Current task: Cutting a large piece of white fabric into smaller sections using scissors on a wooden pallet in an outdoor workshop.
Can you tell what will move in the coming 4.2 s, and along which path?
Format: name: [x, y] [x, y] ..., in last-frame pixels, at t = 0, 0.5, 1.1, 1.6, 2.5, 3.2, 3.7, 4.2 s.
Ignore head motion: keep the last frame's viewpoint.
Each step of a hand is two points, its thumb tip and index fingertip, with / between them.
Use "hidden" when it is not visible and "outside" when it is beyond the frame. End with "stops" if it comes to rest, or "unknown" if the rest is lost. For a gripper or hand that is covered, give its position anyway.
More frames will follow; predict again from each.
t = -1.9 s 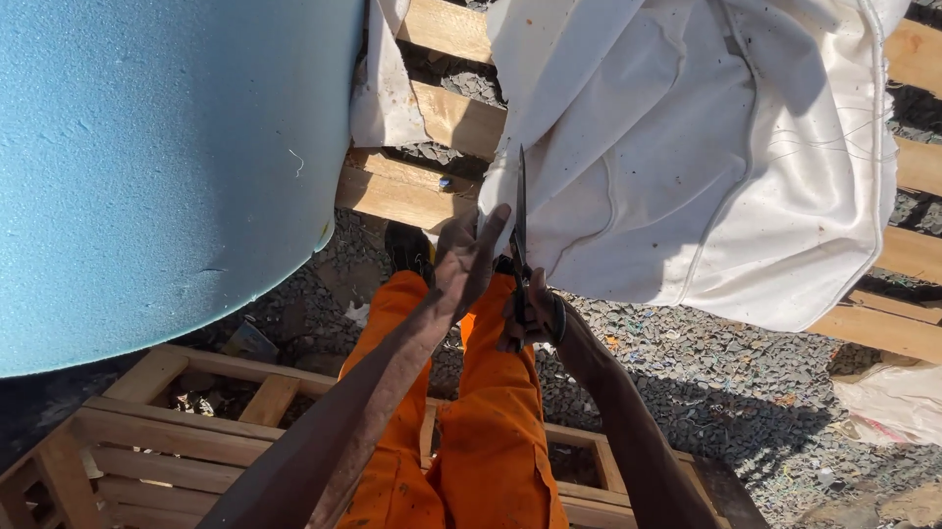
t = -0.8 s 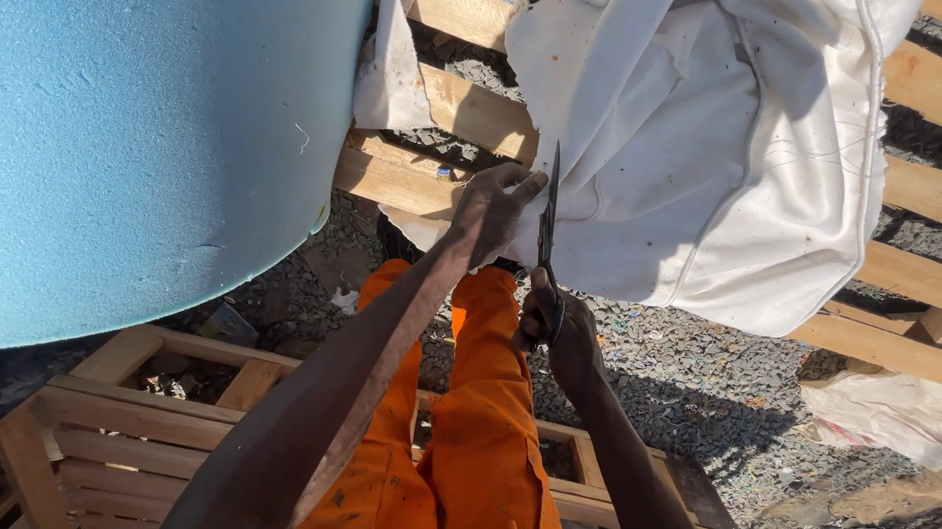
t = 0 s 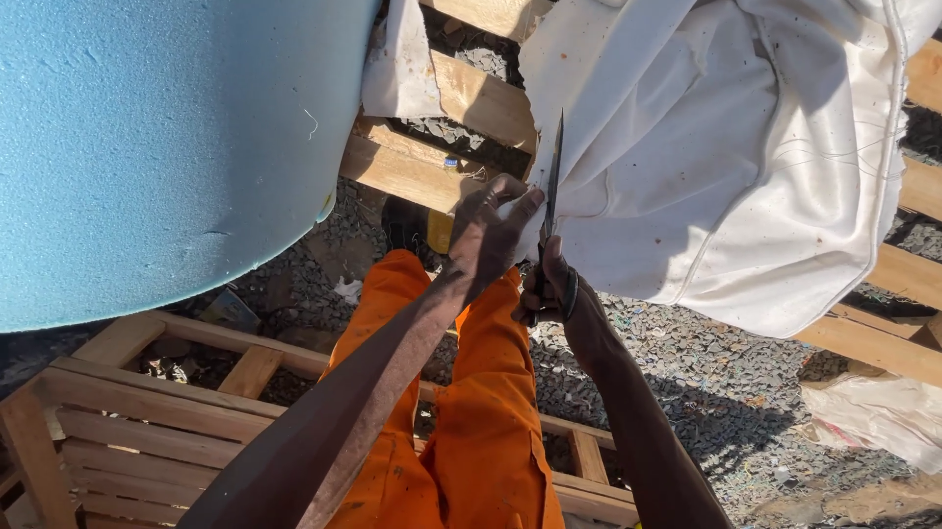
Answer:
black-handled scissors: [548, 228] [545, 216] [555, 216] [554, 233] [518, 185] [493, 184] [476, 166] [464, 161]
large white fabric: [717, 154] [717, 154] [712, 155] [717, 155] [691, 143] [698, 145] [687, 139] [684, 143]
white fabric strip: hidden hidden hidden hidden hidden [464, 116] [446, 133] [443, 157]
left hand: [534, 179]/[536, 188] [537, 206]/[524, 209] [526, 235]/[519, 246] [547, 135]/[545, 151] [480, 134]/[477, 150] [459, 130]/[452, 136] [449, 150]/[455, 167] [431, 179]/[442, 207]
right hand: [554, 240]/[524, 289] [550, 224]/[526, 277] [540, 225]/[545, 282] [540, 249]/[546, 302] [505, 200]/[524, 252] [486, 202]/[506, 254] [467, 184]/[492, 225] [452, 178]/[487, 219]

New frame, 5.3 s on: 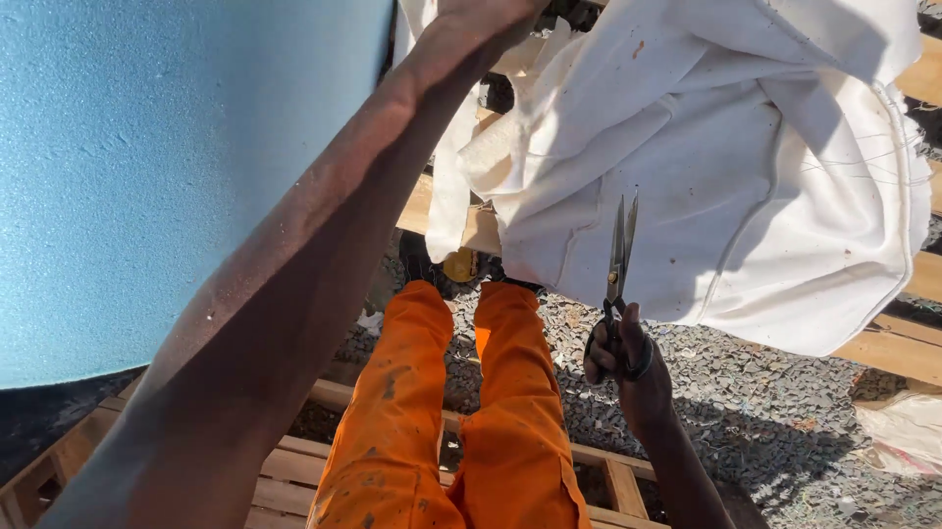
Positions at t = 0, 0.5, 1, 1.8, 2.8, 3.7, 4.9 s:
black-handled scissors: [615, 287] [657, 371] [683, 369] [669, 426] [539, 515] [550, 498] [546, 473]
large white fabric: [706, 169] [727, 178] [715, 155] [707, 194] [658, 329] [686, 353] [679, 316]
left hand: [564, 76]/[523, 22] [578, 16]/[555, 35] [509, 28]/[480, 28] [532, 226]/[510, 228] [543, 418]/[514, 420] [532, 463]/[498, 469] [528, 487]/[498, 487]
right hand: [634, 311]/[596, 346] [667, 388]/[628, 418] [693, 382]/[657, 410] [673, 441]/[643, 464] outside [548, 518]/outside [553, 493]/outside

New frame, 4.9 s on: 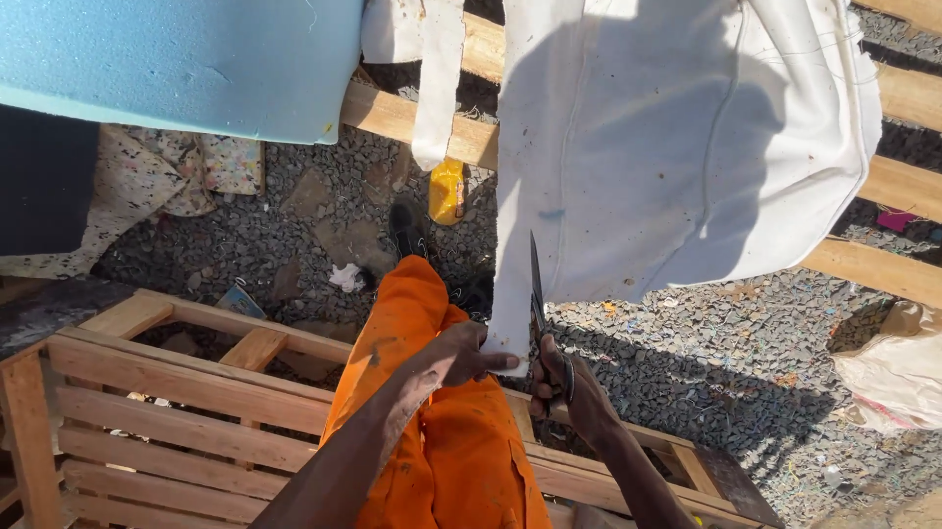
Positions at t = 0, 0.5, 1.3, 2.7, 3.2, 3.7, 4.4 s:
black-handled scissors: [539, 326] [529, 299] [514, 234] [543, 175] [545, 131] [537, 105] [548, 64]
large white fabric: [670, 132] [652, 72] [651, 30] outside outside outside outside
long white fabric strip: [509, 326] [496, 304] [487, 273] [512, 187] [515, 172] [505, 151] [514, 152]
left hand: [520, 363]/[489, 370] [490, 375]/[453, 358] [431, 370]/[410, 358] [516, 186]/[504, 210] [531, 152]/[509, 183] [518, 165]/[504, 196] [471, 221]/[500, 225]
right hand: [546, 340]/[543, 389] [526, 313]/[532, 361] [511, 251]/[502, 298] [534, 188]/[540, 246] [540, 135]/[540, 194] [534, 104]/[531, 165] [539, 70]/[557, 133]

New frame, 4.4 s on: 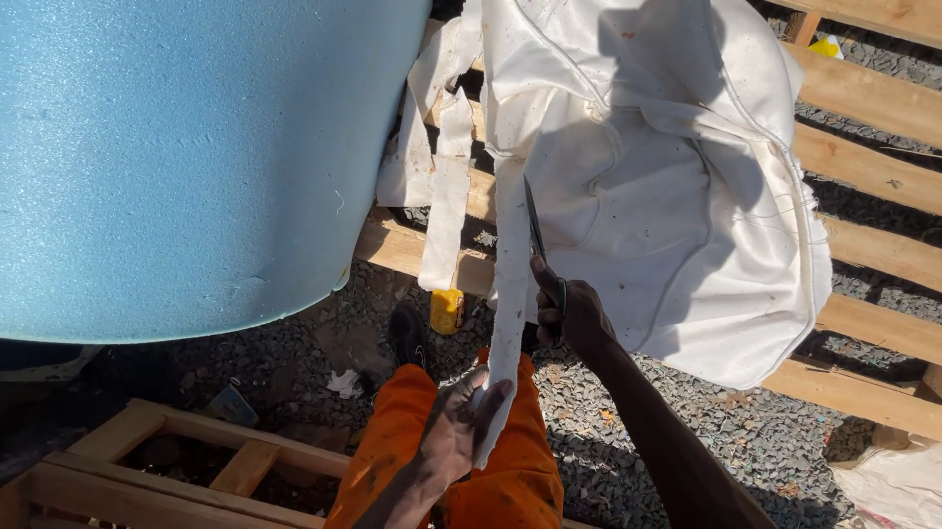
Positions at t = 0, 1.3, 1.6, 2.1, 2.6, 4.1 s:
black-handled scissors: [540, 257] [521, 291] [521, 308] [508, 292] [502, 291] [481, 287]
large white fabric: [655, 184] [645, 201] [636, 199] stops
long white fabric strip: [509, 309] [490, 260] [486, 268] [489, 283] [488, 300] [480, 291]
left hand: [470, 378]/[497, 375] [482, 241]/[483, 247] [473, 246]/[472, 255] [481, 263]/[484, 273] [481, 279]/[486, 287] [477, 284]/[473, 254]
right hand: [532, 263]/[549, 314] [513, 307]/[523, 350] [517, 321]/[532, 362] [507, 299]/[510, 353] [502, 295]/[500, 347] [482, 286]/[483, 344]

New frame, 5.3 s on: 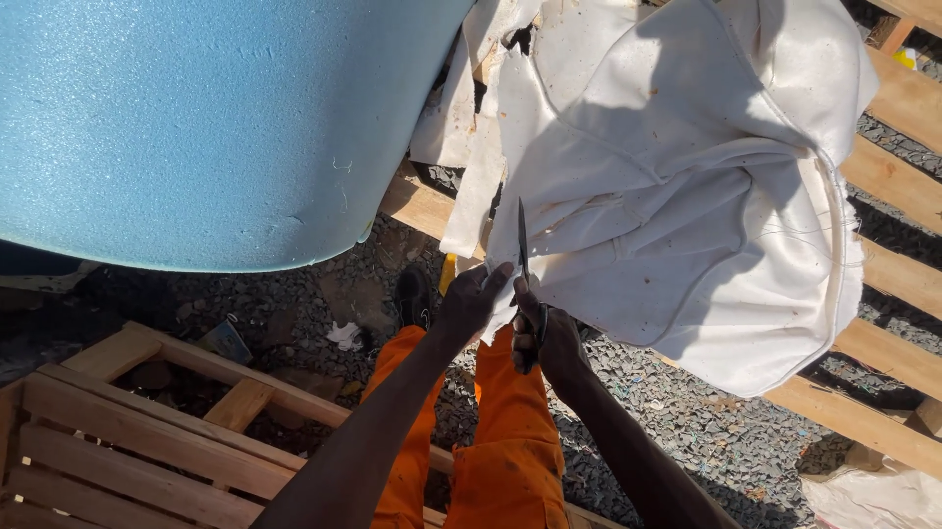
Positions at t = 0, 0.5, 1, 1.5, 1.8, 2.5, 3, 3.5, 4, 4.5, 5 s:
black-handled scissors: [525, 282] [521, 280] [536, 288] [541, 283] [528, 266] [531, 282] [531, 281] [529, 256] [525, 248] [534, 236] [533, 227]
large white fabric: [684, 198] [684, 204] [688, 203] [688, 204] [690, 204] [689, 206] [685, 205] [698, 208] [700, 208] [702, 210] [710, 214]
long white fabric strip: [500, 301] [493, 302] [495, 308] [516, 255] [507, 255] [502, 264] [512, 248] [511, 238] [503, 245] [506, 262] [499, 283]
left hand: [512, 265]/[507, 283] [503, 292]/[500, 304] [511, 283]/[500, 292] [528, 221]/[519, 235] [509, 244]/[503, 240] [498, 258]/[490, 264] [519, 202]/[511, 216] [509, 213]/[504, 241] [508, 239]/[503, 258] [505, 267]/[497, 297] [498, 296]/[495, 326]
right hand: [517, 283]/[515, 331] [517, 286]/[513, 331] [528, 292]/[525, 334] [538, 291]/[537, 341] [526, 269]/[522, 323] [517, 285]/[526, 332] [526, 289]/[529, 333] [518, 262]/[524, 308] [518, 246]/[522, 296] [523, 237]/[524, 284] [520, 228]/[527, 276]

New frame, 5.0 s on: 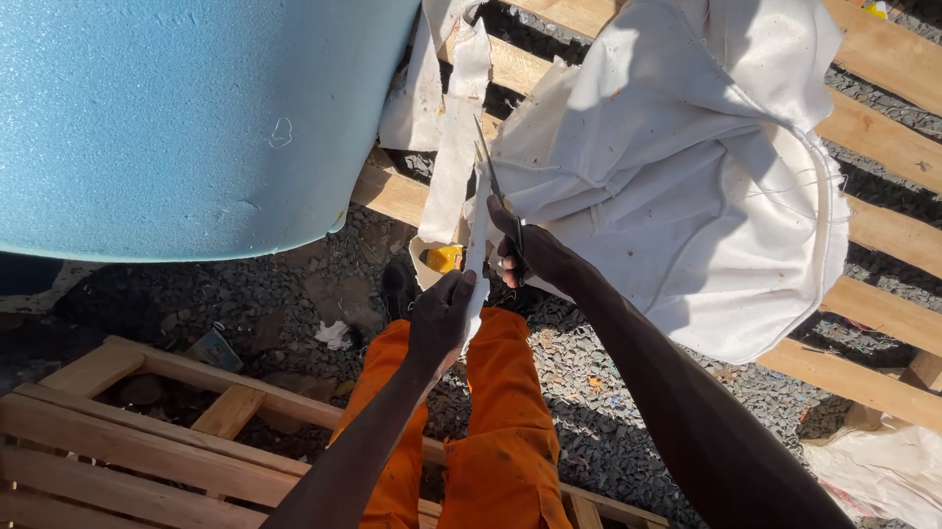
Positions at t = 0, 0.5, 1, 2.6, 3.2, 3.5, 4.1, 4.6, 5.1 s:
black-handled scissors: [500, 201] [493, 190] [582, 259] [650, 408] [627, 437] [589, 478] outside [584, 503] [571, 508]
large white fabric: [680, 176] [682, 177] [682, 177] [643, 173] [689, 195] [684, 250] [661, 273] [690, 293] [681, 287]
long white fabric strip: [474, 264] [464, 278] [430, 129] [405, 141] stops
left hand: [470, 275]/[470, 307] [465, 295]/[464, 331] [457, 81]/[426, 106] [453, 301]/[479, 272] [531, 334]/[547, 339] [560, 379]/[533, 375] [522, 408]/[512, 415] [565, 454]/[542, 483] [556, 458]/[526, 469]
right hand: [486, 203]/[499, 253] [482, 184]/[493, 237] [581, 268]/[567, 314] [640, 422]/[638, 447] [613, 453]/[618, 484] [584, 499]/outside outside outside outside

